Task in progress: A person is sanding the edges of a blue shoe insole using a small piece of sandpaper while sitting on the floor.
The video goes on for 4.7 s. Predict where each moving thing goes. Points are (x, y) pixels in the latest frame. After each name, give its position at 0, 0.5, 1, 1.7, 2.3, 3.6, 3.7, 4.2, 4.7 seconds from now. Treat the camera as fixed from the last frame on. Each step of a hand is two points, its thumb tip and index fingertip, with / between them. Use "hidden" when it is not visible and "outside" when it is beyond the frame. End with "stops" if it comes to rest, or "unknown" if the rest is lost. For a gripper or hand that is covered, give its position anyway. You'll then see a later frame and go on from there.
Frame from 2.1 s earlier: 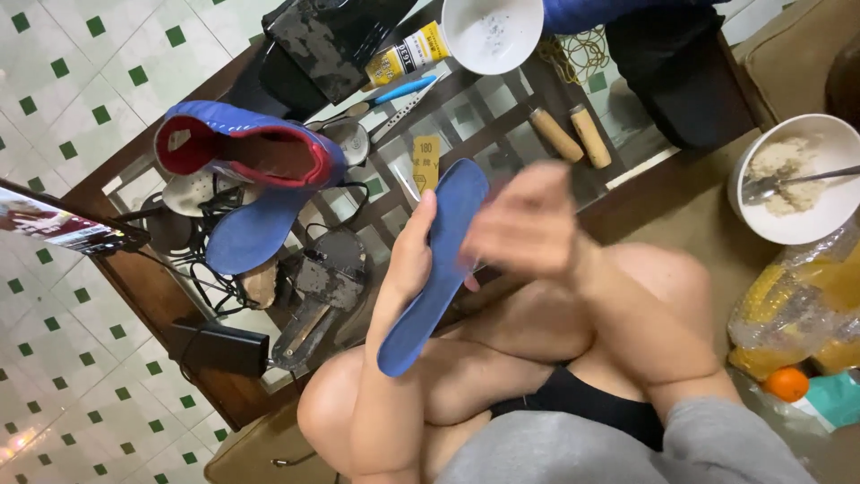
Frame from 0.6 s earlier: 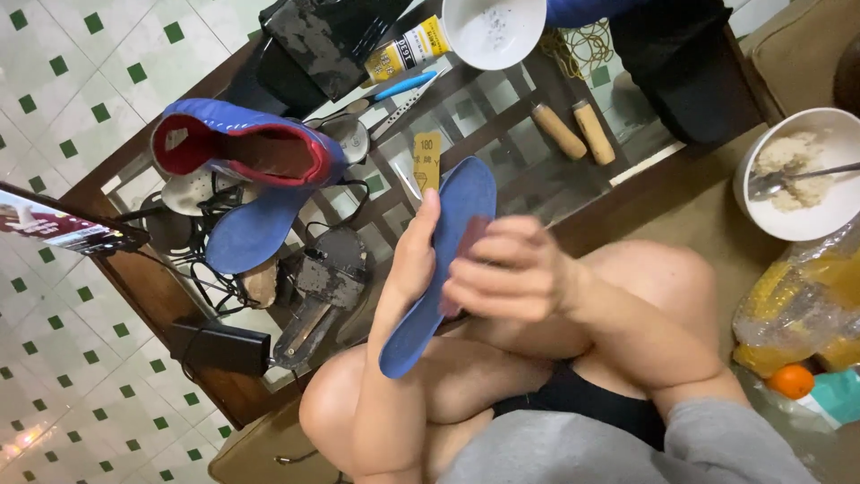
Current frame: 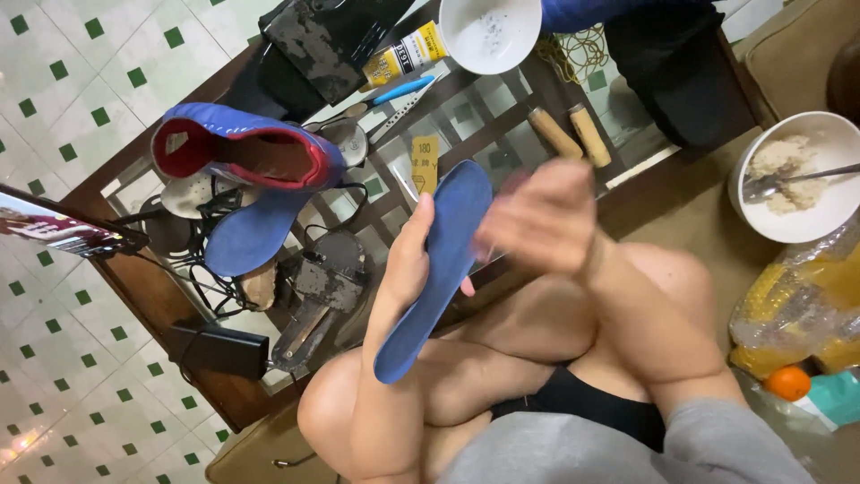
blue shoe insole: (439, 269) (438, 271) (436, 266) (438, 275) (437, 271) (462, 245) (463, 248) (479, 254) (473, 261)
small dark red sandpaper piece: (494, 219) (494, 177) (465, 226) (485, 192) (510, 181) (497, 156) (495, 167) (499, 178) (503, 171)
left hand: (426, 188)/(473, 214) (418, 189)/(473, 228) (443, 185)/(471, 215) (436, 188)/(479, 226) (410, 194)/(472, 221) (409, 196)/(464, 165) (397, 199)/(472, 163) (424, 195)/(501, 200) (424, 193)/(491, 194)
right hand: (483, 228)/(476, 239) (471, 174)/(494, 169) (455, 280)/(453, 249) (475, 270)/(469, 218) (514, 161)/(508, 172) (518, 149)/(497, 150) (511, 161)/(498, 158) (500, 175)/(493, 168) (507, 150)/(502, 158)

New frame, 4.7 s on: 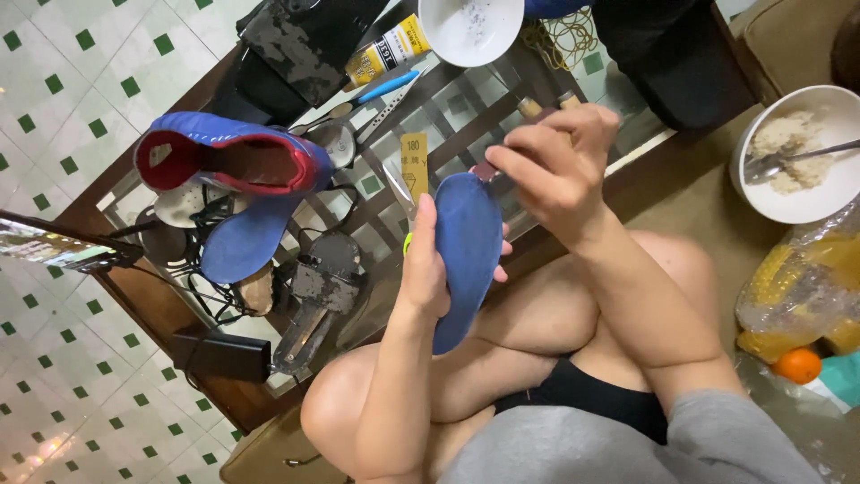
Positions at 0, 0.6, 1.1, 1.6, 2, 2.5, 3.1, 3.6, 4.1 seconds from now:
blue shoe insole: (466, 259) (466, 264) (462, 263) (463, 264) (465, 265) (468, 261) (465, 263) (458, 260) (447, 255)
small dark red sandpaper piece: (486, 169) (489, 168) (491, 175) (461, 208) (459, 205) (469, 168) (464, 202) (491, 136) (462, 241)
left hand: (412, 194)/(482, 190) (419, 194)/(488, 204) (415, 185)/(485, 198) (421, 189)/(484, 200) (431, 189)/(487, 198) (434, 192)/(489, 204) (434, 190)/(488, 199) (408, 187)/(474, 176) (389, 199)/(443, 171)
right hand: (488, 148)/(486, 156) (470, 169)/(490, 156) (482, 167)/(489, 165) (454, 199)/(460, 207) (455, 187)/(451, 199) (460, 149)/(468, 158) (453, 192)/(460, 194) (504, 126)/(489, 133) (469, 252)/(459, 236)

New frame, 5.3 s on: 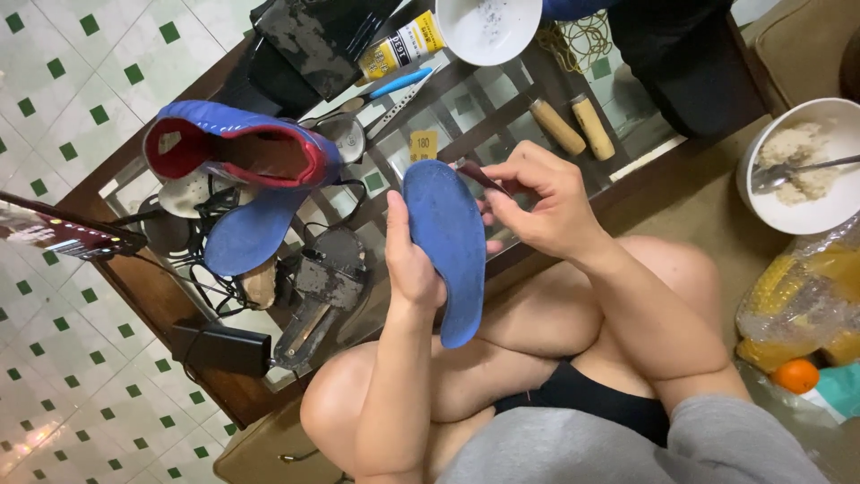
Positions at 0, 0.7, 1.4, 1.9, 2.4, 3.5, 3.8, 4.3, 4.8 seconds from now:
blue shoe insole: (453, 251) (465, 253) (458, 255) (467, 252) (487, 262) (462, 254) stops
small dark red sandpaper piece: (481, 179) (487, 199) (484, 213) (484, 192) (493, 178) (516, 149) (510, 152) stops
left hand: (388, 191)/(450, 168) (409, 199)/(464, 169) (402, 203)/(454, 168) (416, 190)/(472, 175) (449, 192)/(501, 210) (411, 189)/(474, 179) stops
right hand: (488, 195)/(476, 174) (469, 196)/(486, 204) (462, 205)/(491, 223) (467, 186)/(484, 201) (474, 171)/(493, 186) (508, 148)/(513, 166) (503, 146)/(505, 167) (496, 155)/(503, 172) (496, 156)/(503, 173)

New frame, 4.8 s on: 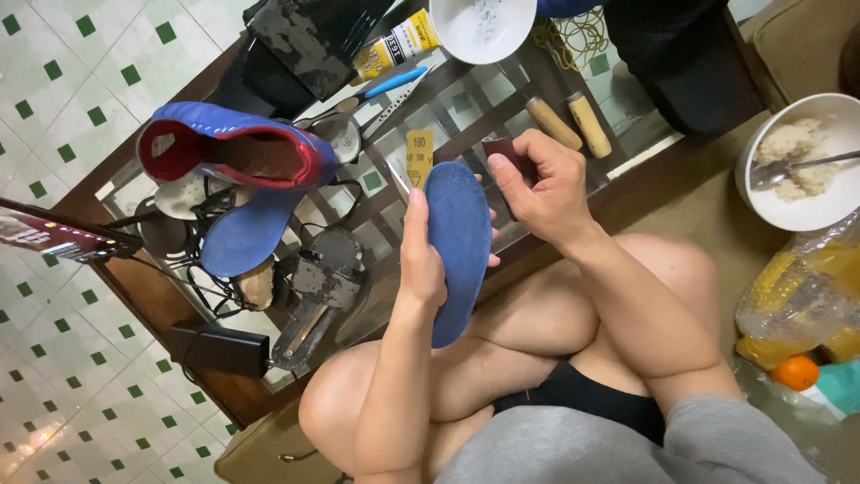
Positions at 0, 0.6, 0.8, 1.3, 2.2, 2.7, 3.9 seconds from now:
blue shoe insole: (460, 251) (461, 252) (461, 251) (462, 251) (460, 253) (474, 257) (478, 263)
small dark red sandpaper piece: (504, 155) (503, 157) (503, 157) (506, 159) (492, 193) (503, 187) (493, 193)
left hand: (409, 189)/(474, 176) (411, 190)/(475, 177) (411, 191)/(476, 177) (407, 190)/(472, 177) (417, 191)/(469, 193) (443, 195)/(489, 212) (443, 199)/(480, 194)
right hand: (495, 155)/(502, 172) (492, 157)/(502, 173) (492, 157)/(502, 173) (497, 163)/(501, 178) (477, 185)/(491, 201) (487, 174)/(498, 193) (481, 185)/(492, 204)

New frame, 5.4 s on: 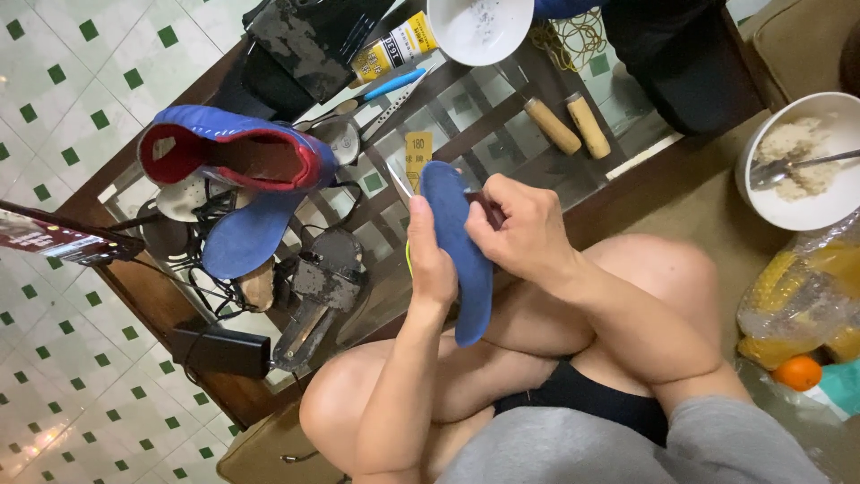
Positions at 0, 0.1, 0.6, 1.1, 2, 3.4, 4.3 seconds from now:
small dark red sandpaper piece: (488, 208) (491, 196) (488, 200) (491, 197) (515, 143) (500, 147) (500, 147)
wooden-handled awl: (550, 125) (550, 125) (550, 125) (550, 125) (550, 125) (548, 176) (547, 178)
left hand: (412, 204)/(453, 194) (430, 199)/(468, 192) (425, 206)/(459, 209) (431, 206)/(471, 201) (422, 183)/(488, 198) (393, 177)/(462, 178) (396, 177)/(463, 188)
right hand: (471, 203)/(491, 223) (478, 188)/(491, 209) (473, 195)/(491, 214) (476, 192)/(494, 212) (511, 139)/(516, 145) (544, 178)/(522, 185) (541, 185)/(522, 178)

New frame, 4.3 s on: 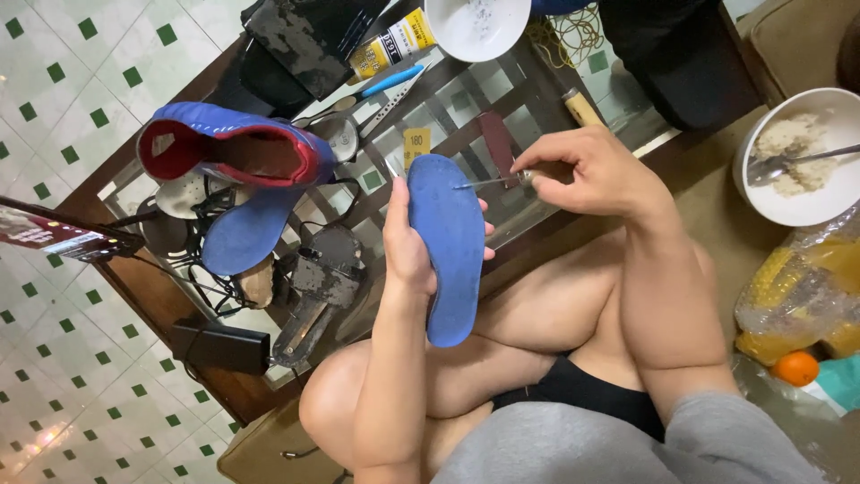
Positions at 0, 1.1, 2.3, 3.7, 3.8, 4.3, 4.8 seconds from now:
blue shoe insole: (450, 247) (447, 246) (438, 251) (430, 222) (442, 236) (441, 249) (443, 246)
small dark red sandpaper piece: (497, 144) (493, 137) (508, 175) (485, 191) (479, 213) (460, 261) (460, 251)
wooden-handled awl: (544, 173) (545, 120) stops
left hand: (394, 175)/(461, 186) (391, 175)/(459, 182) (395, 176)/(467, 169) (384, 203)/(446, 200) (408, 200)/(465, 198) (430, 213)/(465, 183) (432, 211)/(472, 170)
right hand: (539, 182)/(520, 176) (483, 148)/(510, 129) (495, 170)/(502, 179) (496, 188)/(491, 188) (486, 196)/(485, 205) (468, 299)/(456, 279) (465, 292)/(454, 272)

